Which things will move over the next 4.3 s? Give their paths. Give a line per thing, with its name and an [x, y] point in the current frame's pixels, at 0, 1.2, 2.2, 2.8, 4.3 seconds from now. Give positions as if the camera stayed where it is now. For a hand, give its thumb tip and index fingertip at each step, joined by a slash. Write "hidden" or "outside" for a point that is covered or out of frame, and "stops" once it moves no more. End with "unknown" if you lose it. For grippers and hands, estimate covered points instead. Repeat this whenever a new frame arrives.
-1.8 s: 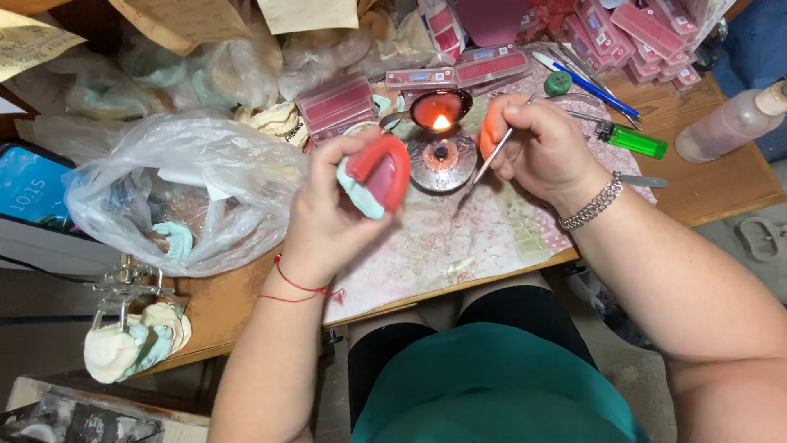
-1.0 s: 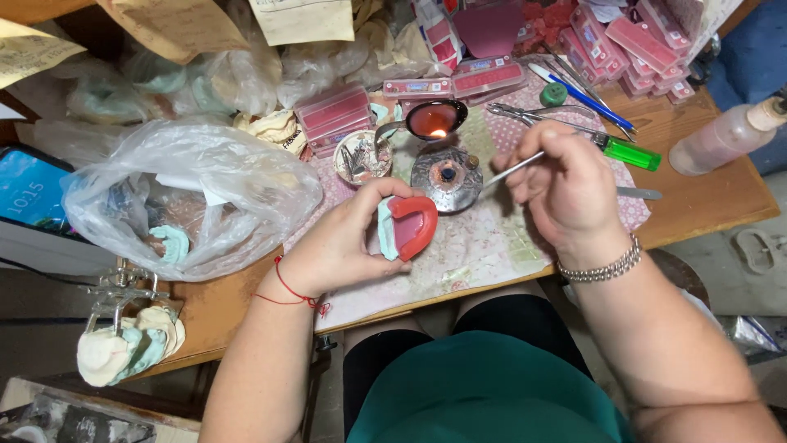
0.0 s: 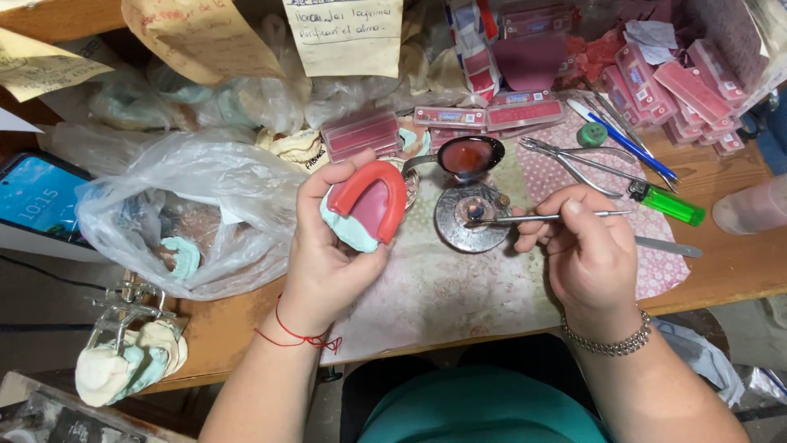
dental cast with red wax rim: [364, 206] [394, 219] [415, 227] [408, 225] [406, 222]
double-ended metal wax spatula: [547, 218] [555, 167] [508, 244] [554, 163] [554, 167]
left hand: [386, 243]/[349, 171] [406, 248]/[384, 190] [400, 264]/[410, 199] [413, 249]/[400, 195] [405, 248]/[399, 196]
right hand: [564, 205]/[543, 212] [574, 157]/[555, 157] [515, 246]/[499, 237] [579, 153]/[559, 153] [572, 158]/[557, 156]

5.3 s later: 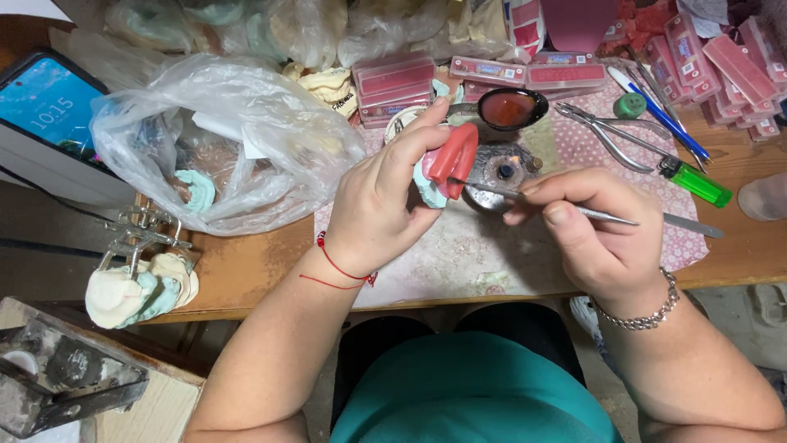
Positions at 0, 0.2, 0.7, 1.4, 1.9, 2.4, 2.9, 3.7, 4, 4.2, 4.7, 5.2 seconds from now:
dental cast with red wax rim: [448, 165] [445, 165] [441, 161] [442, 161] [444, 162] [442, 158] [439, 156] [434, 155] [432, 152] [433, 153] stops
double-ended metal wax spatula: [544, 202] [544, 209] [595, 190] [599, 149] [542, 203] [520, 243] [520, 236] [621, 145] [663, 149] [650, 164] [623, 197] [613, 195]
left hand: [424, 204]/[441, 134] [429, 199]/[441, 132] [425, 206]/[437, 131] [434, 196]/[437, 129] [422, 204]/[441, 130] [431, 190]/[438, 124] [441, 190]/[431, 122] [439, 191]/[423, 123] [439, 187]/[422, 120] stops
right hand: [553, 207]/[532, 196] [552, 215]/[533, 205] [589, 185]/[566, 181] [619, 140]/[595, 139] [548, 203]/[528, 197] [516, 255]/[506, 239] [521, 252]/[509, 231] [628, 141]/[614, 138] [645, 198]/[644, 118] [616, 182]/[613, 175] [554, 200]/[561, 186] [533, 192]/[542, 190]

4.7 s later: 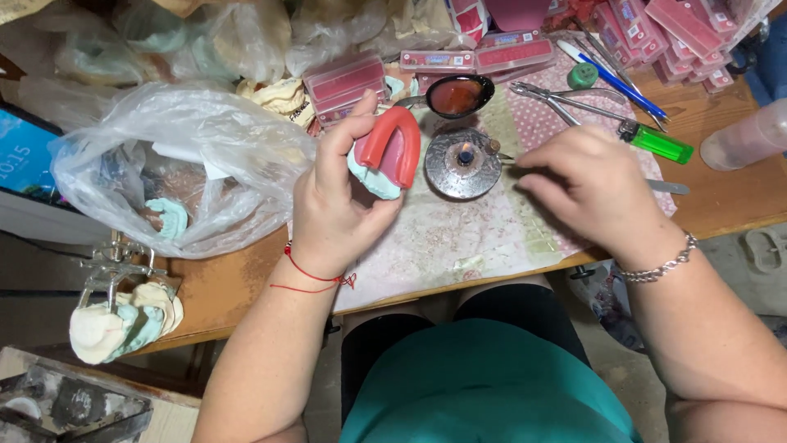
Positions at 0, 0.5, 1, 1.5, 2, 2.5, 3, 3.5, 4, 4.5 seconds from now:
double-ended metal wax spatula: [578, 170] [570, 167] [563, 164] [555, 162] stops
right hand: [515, 181]/[519, 167] [495, 176]/[504, 173] [516, 126]/[539, 115] [485, 74]/[491, 60] [477, 77]/[481, 72] [483, 63]/[467, 47] [491, 197]/[484, 167] [503, 193]/[506, 187] [488, 193]/[494, 184] [466, 203]/[467, 180]

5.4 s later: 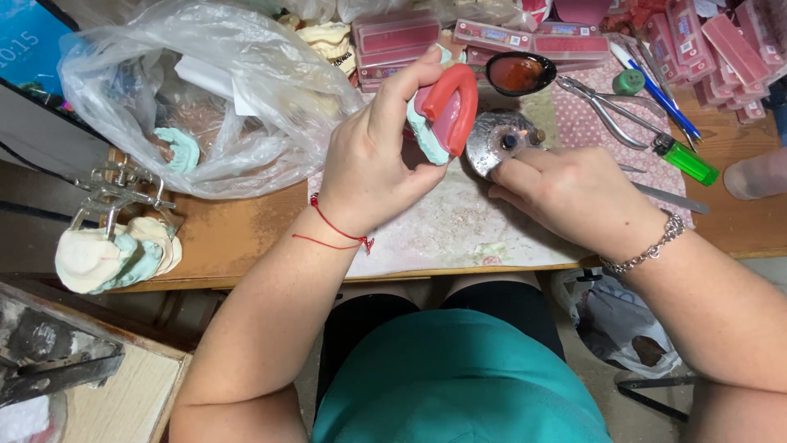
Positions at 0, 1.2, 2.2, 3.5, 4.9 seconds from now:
dental cast with red wax rim: [444, 113] [440, 111] [424, 94] [396, 202] [386, 202]
flat-handled metal scalpel: [655, 193] [655, 193] [655, 193] [458, 215] [426, 214]
left hand: [441, 151]/[436, 70] [438, 148]/[430, 66] [448, 137]/[406, 36] [426, 247]/[386, 161] [403, 241]/[383, 171]
right hand: [491, 189]/[507, 174] [473, 186]/[505, 178] [616, 17]/[613, 11] [455, 244]/[462, 214] [414, 238]/[459, 218]

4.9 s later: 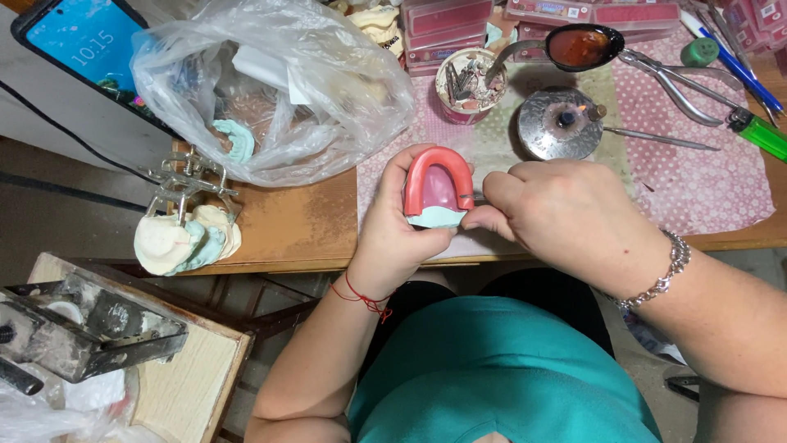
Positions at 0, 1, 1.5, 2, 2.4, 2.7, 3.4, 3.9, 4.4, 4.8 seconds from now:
dental cast with red wax rim: [438, 187] [429, 182] [430, 187] [443, 182] [461, 204] [455, 219] [411, 188] [411, 188] [413, 193] [413, 195]
flat-handled metal scalpel: [480, 198] hidden hidden [515, 197] [515, 174] [497, 176] [477, 191] stops
small red wax offcut: [465, 201] [506, 191] [592, 44] [584, 57] stops
left hand: [455, 226]/[435, 155] [461, 219]/[420, 151] [473, 219]/[425, 153] [463, 212]/[424, 145] [455, 244]/[407, 168] [477, 259]/[451, 153] [437, 213]/[378, 136] [446, 215]/[384, 135] [438, 215]/[389, 144] [428, 217]/[384, 147]
right hand: [466, 223]/[512, 203] [497, 200]/[529, 194] [623, 34]/[678, 52] [503, 216]/[488, 197] [477, 176]/[474, 196] [463, 191]/[458, 200] [489, 197]/[492, 185] [480, 195]/[492, 201] [480, 195]/[495, 205] [479, 195]/[495, 207]

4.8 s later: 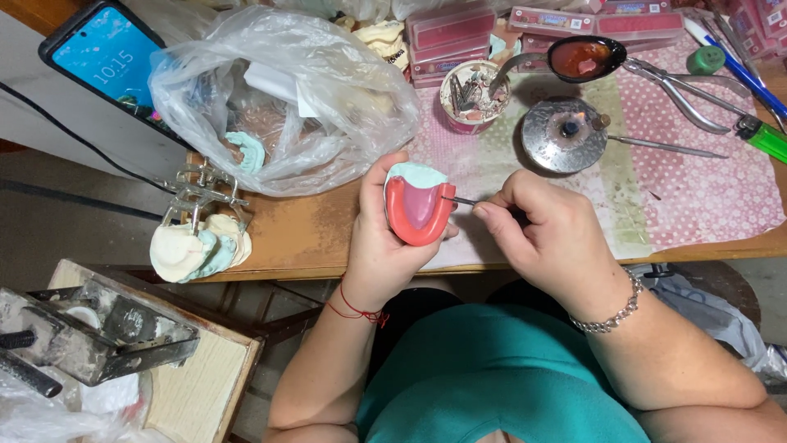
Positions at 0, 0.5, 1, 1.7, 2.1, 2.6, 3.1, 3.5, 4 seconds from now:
flat-handled metal scalpel: [480, 204] [477, 203] [475, 199] [474, 196] [477, 204] [498, 188] [501, 183] [700, 18] [724, 36]
small red wax offcut: hidden hidden hidden [449, 186] [455, 188] [458, 187] [505, 142] [544, 104] [597, 53]
left hand: [433, 225]/[389, 157] [435, 224]/[389, 157] [444, 225]/[393, 157] [445, 223]/[395, 156] [438, 228]/[392, 157] [447, 235]/[407, 156] [447, 234]/[405, 159] [448, 234]/[403, 163] [434, 242]/[390, 140]
right hand: [483, 203]/[499, 215] [479, 202]/[495, 214] [478, 200]/[494, 212] [477, 197]/[492, 209] [485, 195]/[491, 213] [481, 195]/[468, 171] [480, 185]/[474, 178] [636, 38]/[643, 33] [674, 43]/[695, 55]

